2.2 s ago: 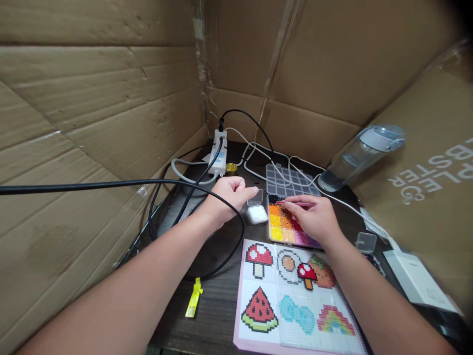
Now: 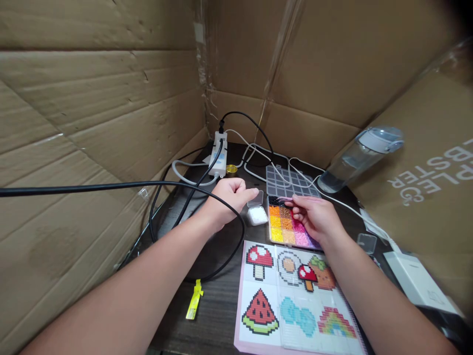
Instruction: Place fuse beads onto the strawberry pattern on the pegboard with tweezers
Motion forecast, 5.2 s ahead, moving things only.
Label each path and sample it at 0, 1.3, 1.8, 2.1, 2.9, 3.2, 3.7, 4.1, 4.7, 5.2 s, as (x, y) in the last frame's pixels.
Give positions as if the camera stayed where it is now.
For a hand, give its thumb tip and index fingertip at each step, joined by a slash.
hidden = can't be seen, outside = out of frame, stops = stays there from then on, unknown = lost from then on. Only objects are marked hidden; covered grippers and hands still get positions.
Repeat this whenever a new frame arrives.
pink tweezers: (293, 201) (293, 202) (293, 203) (294, 203) (301, 196) (297, 202) stops
right hand: (292, 198)/(290, 199) (289, 195)/(293, 200) (290, 196)/(294, 200) (292, 196)/(295, 200) (299, 192)/(301, 195) (292, 201)/(289, 199) (286, 204)/(283, 203) stops

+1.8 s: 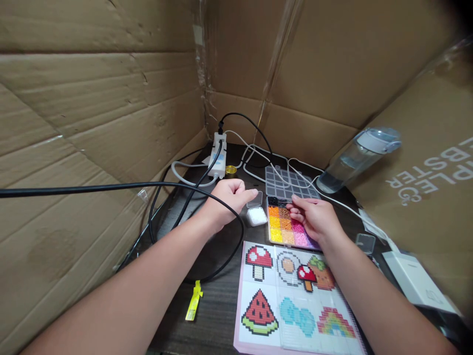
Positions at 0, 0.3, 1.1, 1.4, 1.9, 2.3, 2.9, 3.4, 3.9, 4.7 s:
pink tweezers: (293, 203) (293, 203) (300, 196) (297, 202) (294, 205) (293, 206) (293, 205) (294, 204) stops
right hand: (289, 196)/(294, 201) (291, 196)/(294, 200) (298, 193)/(300, 195) (291, 202)/(289, 199) (285, 204)/(282, 204) (284, 204)/(282, 204) (284, 205)/(281, 204) (286, 203)/(283, 203) (287, 201)/(285, 201) (290, 201)/(288, 201)

